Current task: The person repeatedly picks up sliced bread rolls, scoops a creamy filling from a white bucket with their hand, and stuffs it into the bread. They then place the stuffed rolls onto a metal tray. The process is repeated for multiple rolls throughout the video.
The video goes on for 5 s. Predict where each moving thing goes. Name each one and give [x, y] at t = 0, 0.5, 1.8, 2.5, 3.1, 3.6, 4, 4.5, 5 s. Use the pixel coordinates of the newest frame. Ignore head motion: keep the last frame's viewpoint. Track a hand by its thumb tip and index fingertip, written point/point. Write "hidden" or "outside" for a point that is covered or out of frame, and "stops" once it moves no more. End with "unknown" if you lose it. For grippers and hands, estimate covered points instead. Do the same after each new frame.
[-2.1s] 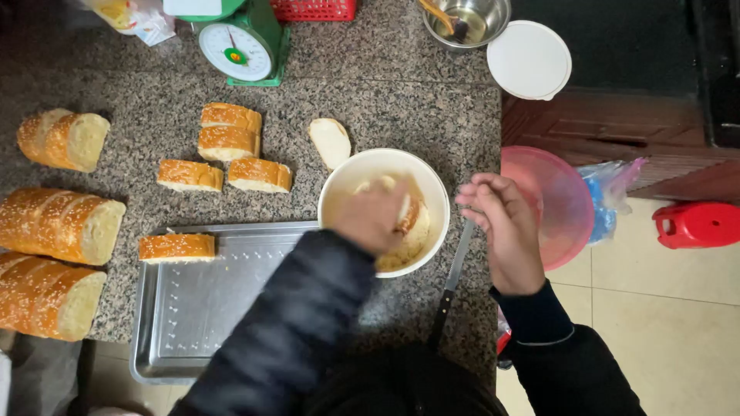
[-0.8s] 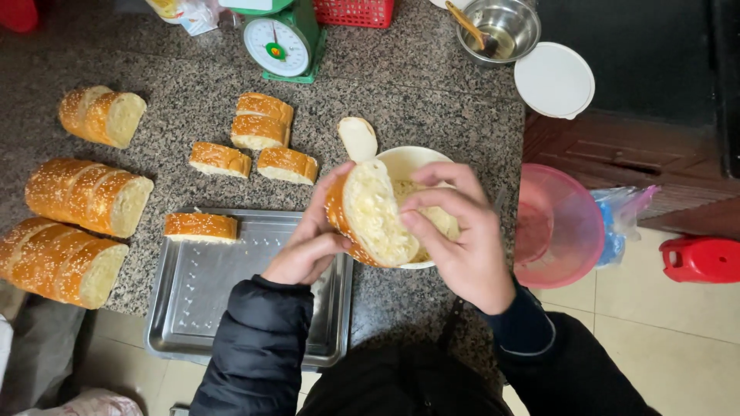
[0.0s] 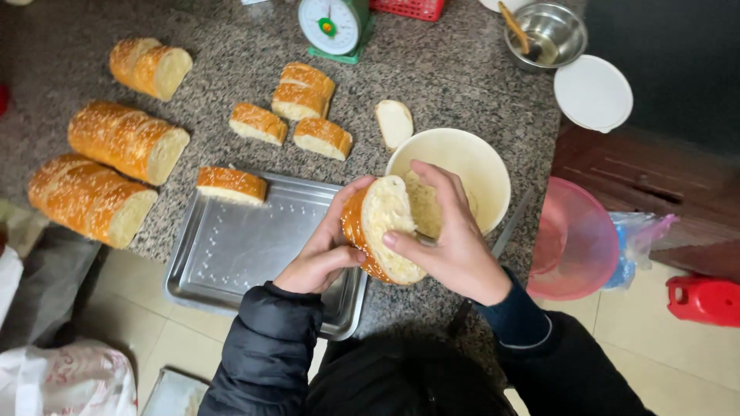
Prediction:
sesame bread slice: [382, 229] [295, 242] [293, 195] stops
sesame bread slice: [127, 216] [127, 216] [127, 216] [127, 216] [125, 205] [83, 228] [240, 230] [423, 169] [452, 188]
left hand: [364, 255]/[367, 177] [274, 265]/[266, 200] [271, 216]/[264, 190] [115, 241]/[131, 255] [117, 214]/[120, 239] [68, 230]/[53, 231] [206, 233]/[206, 207] [435, 219]/[406, 119] [451, 223]/[459, 182]
right hand: [386, 239]/[417, 162] [344, 226]/[358, 185] [321, 198]/[338, 206] [266, 183]/[269, 183] [275, 229]/[278, 227] [253, 234]/[254, 227] [279, 270]/[299, 200] [431, 244]/[459, 181] [550, 198]/[549, 192]

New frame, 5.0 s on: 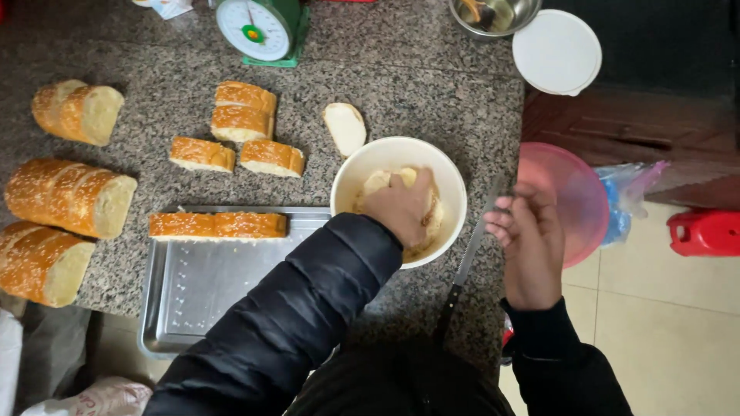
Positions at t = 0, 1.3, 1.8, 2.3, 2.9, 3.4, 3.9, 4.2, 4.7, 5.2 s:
sesame bread slice: [416, 196] [378, 196] [375, 209] [374, 216] [440, 203] [422, 220] [420, 198] [424, 196] [429, 189] [397, 192]
left hand: [423, 233]/[424, 187] [347, 220]/[353, 145] [352, 234]/[359, 155] [349, 246]/[358, 163] [389, 254]/[378, 201] [426, 273]/[456, 168] [426, 219]/[425, 182] [427, 219]/[424, 182] [429, 215]/[422, 177] [390, 212]/[403, 148]
right hand: [518, 199]/[518, 190] [418, 207]/[414, 183] [390, 227]/[381, 220] [434, 235]/[406, 187] [485, 212]/[460, 162] [448, 211]/[441, 168] [510, 179]/[503, 174] [518, 181]/[512, 177] [514, 179]/[506, 177] [495, 173]/[487, 169]

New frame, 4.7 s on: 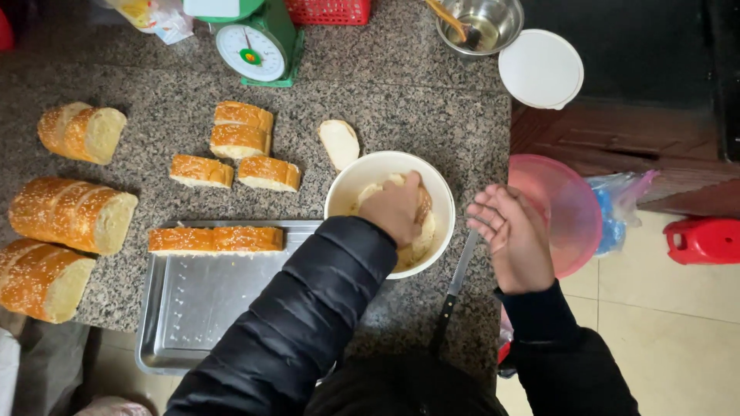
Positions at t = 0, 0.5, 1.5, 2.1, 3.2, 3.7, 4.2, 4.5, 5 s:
sesame bread slice: [419, 202] [383, 205] [345, 221] [355, 242] [288, 259] [252, 309] [254, 300] [284, 286] [313, 248]
left hand: [419, 228]/[411, 190] [377, 225]/[389, 163] [313, 240]/[324, 173] [319, 254]/[333, 191] [260, 281]/[250, 220] [227, 334]/[214, 283] [234, 320]/[218, 282] [268, 302]/[250, 275] [286, 263]/[281, 242]
right hand: [498, 191]/[491, 190] [478, 185]/[471, 182] [401, 220]/[393, 211] [397, 211]/[393, 209] [380, 268]/[374, 249] [313, 297]/[305, 297] [371, 253]/[363, 256] [329, 301]/[333, 284] [332, 250]/[351, 243]

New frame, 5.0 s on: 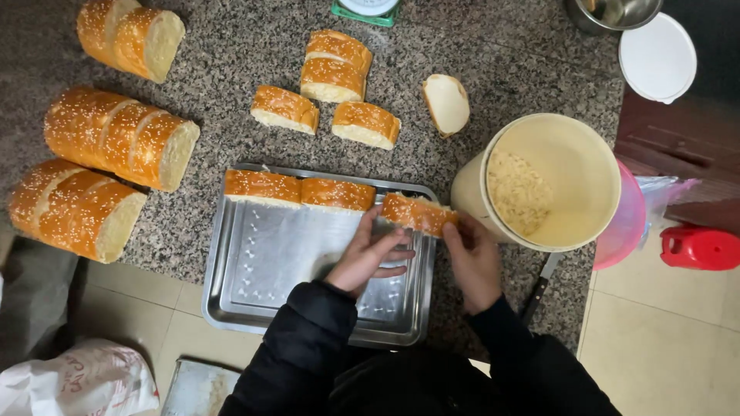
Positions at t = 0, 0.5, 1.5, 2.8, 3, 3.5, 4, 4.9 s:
sesame bread slice: [419, 215] [399, 201] [406, 202] stops
sesame bread slice: [113, 223] [113, 223] [113, 223] [132, 211] [113, 212] [88, 265] [343, 279] [408, 260]
black-handled bread knife: [543, 278] [543, 278] [543, 278] [543, 278] [543, 278] [543, 278] [543, 278] [580, 166]
left hand: [401, 229]/[378, 204] [388, 226]/[363, 198] [311, 252]/[307, 229] [114, 227]/[127, 243] [103, 218]/[106, 244] [64, 266]/[40, 263] [347, 306]/[283, 242] [407, 282]/[336, 226]
right hand: [443, 221]/[453, 215] [429, 202]/[435, 200] [445, 226]/[453, 220] [241, 236]/[240, 238] [234, 238]/[232, 239] [235, 251]/[237, 239] [379, 317]/[395, 235] [556, 221]/[561, 210]

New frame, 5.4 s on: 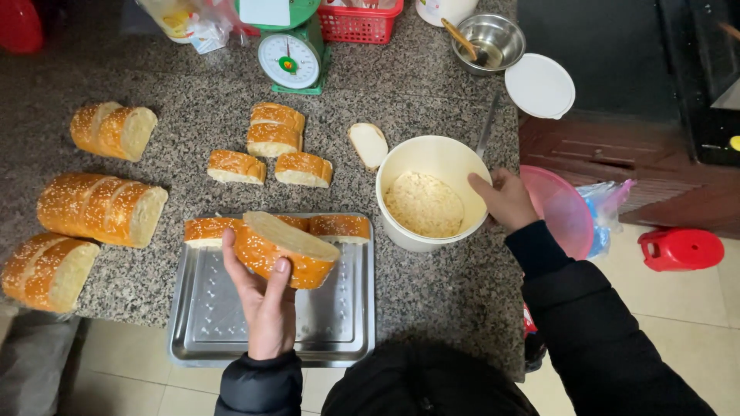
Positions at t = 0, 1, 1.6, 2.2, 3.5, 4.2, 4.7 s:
sesame bread slice: [284, 250] [322, 262] [479, 259] [463, 256] [455, 273] [450, 281] [456, 289]
white plastic bucket: [432, 192] [481, 224] [465, 266] stops
left hand: [284, 263]/[228, 231] [317, 274]/[259, 216] [467, 289]/[479, 232] [453, 281]/[457, 241] [419, 293]/[418, 218] [408, 300]/[410, 222] [418, 308]/[426, 227]
right hand: [470, 176]/[487, 188] [539, 234]/[544, 228] [528, 251]/[515, 269] [531, 253]/[518, 264] [486, 274]/[480, 270] [515, 326]/[475, 287] [510, 318]/[469, 288]

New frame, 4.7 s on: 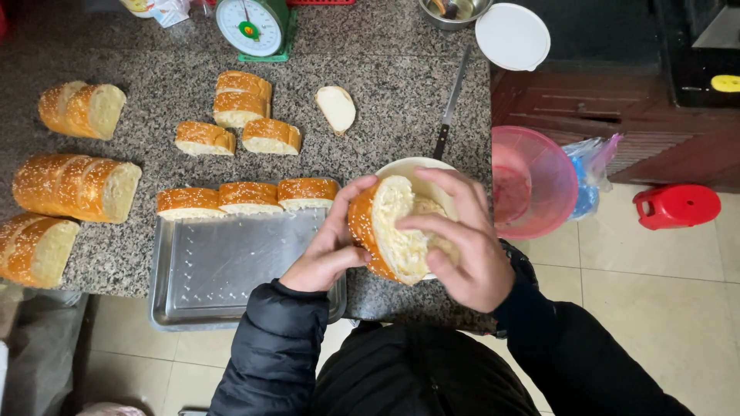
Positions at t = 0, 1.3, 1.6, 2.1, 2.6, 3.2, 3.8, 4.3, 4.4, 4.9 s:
sesame bread slice: [387, 229] [382, 232] [367, 220] [374, 221] [373, 219] [366, 209] [450, 198] [440, 204] [427, 208] [424, 211]
left hand: [364, 256]/[371, 178] [360, 258]/[364, 184] [348, 254]/[335, 174] [350, 250]/[339, 171] [353, 252]/[344, 174] [344, 241]/[325, 165] [429, 260]/[390, 154] [438, 249]/[456, 166] [423, 249]/[440, 178] [415, 242]/[432, 194]
right hand: [433, 250]/[400, 227] [421, 197]/[421, 195] [434, 223]/[418, 213] [433, 215]/[416, 200] [420, 218]/[417, 222] [433, 231]/[436, 196] [482, 196]/[464, 159] [484, 196]/[506, 157] [536, 171]/[539, 151] [539, 197]/[526, 180]

